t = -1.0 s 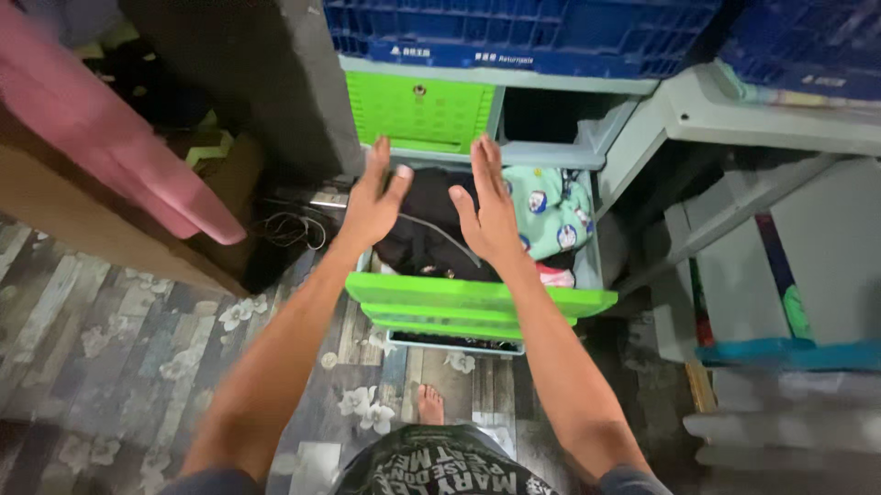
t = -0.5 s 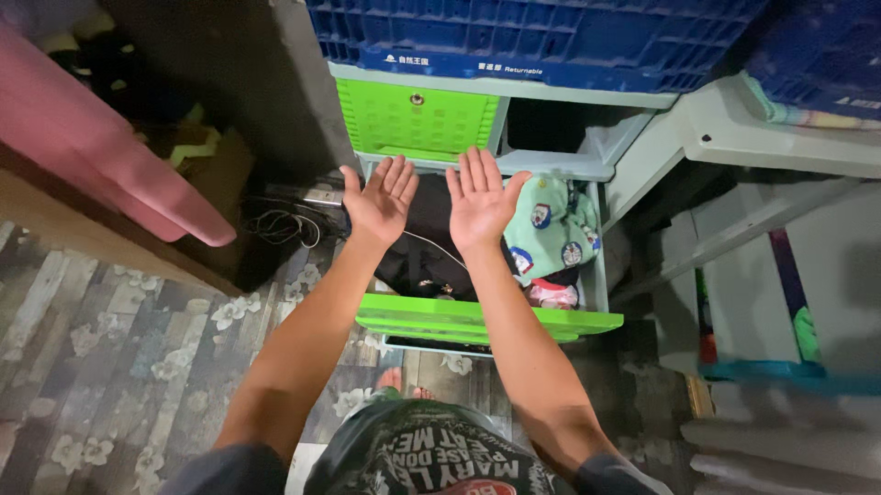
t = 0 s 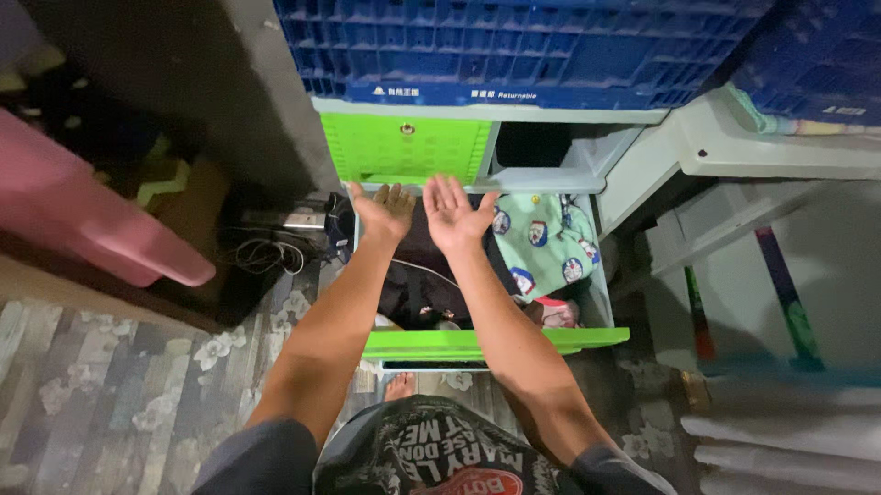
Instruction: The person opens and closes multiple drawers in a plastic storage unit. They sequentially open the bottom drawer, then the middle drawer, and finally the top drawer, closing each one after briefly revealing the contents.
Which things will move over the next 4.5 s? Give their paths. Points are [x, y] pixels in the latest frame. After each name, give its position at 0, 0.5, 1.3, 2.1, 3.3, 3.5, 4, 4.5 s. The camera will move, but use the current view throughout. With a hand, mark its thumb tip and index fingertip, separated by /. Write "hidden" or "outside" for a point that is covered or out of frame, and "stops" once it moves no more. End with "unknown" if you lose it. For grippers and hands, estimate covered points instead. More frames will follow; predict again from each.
small plastic drawer with green front and keyhole: [406, 147] [406, 147] [379, 153] [376, 152] [374, 188] [371, 196] [378, 219] [399, 241]
left hand: [349, 184]/[388, 186] [338, 193]/[385, 184] [337, 191]/[387, 188] [334, 206]/[383, 198] [352, 226]/[395, 228] [350, 232]/[394, 233] [354, 251]/[397, 250] [363, 265]/[404, 263]
right hand: [500, 191]/[451, 177] [486, 204]/[438, 194] [483, 194]/[439, 189] [477, 207]/[435, 204] [496, 244]/[451, 236] [493, 253]/[451, 245] [496, 274]/[453, 263] [500, 290]/[458, 276]

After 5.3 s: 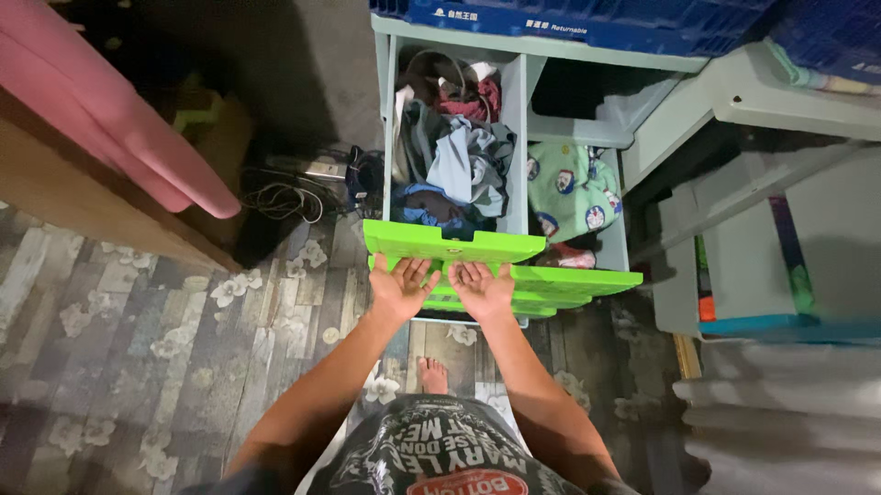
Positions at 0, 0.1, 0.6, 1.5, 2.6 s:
small plastic drawer with green front and keyhole: [454, 216] [453, 213] [457, 217] [503, 215] [503, 215]
left hand: [376, 253]/[414, 251] [376, 252]/[414, 251] [374, 254]/[414, 253] [349, 261]/[394, 252] [243, 369]/[285, 309]
right hand: [509, 261]/[469, 254] [509, 260]/[468, 255] [509, 262]/[469, 253] [502, 245]/[459, 236] [401, 202]/[356, 223]

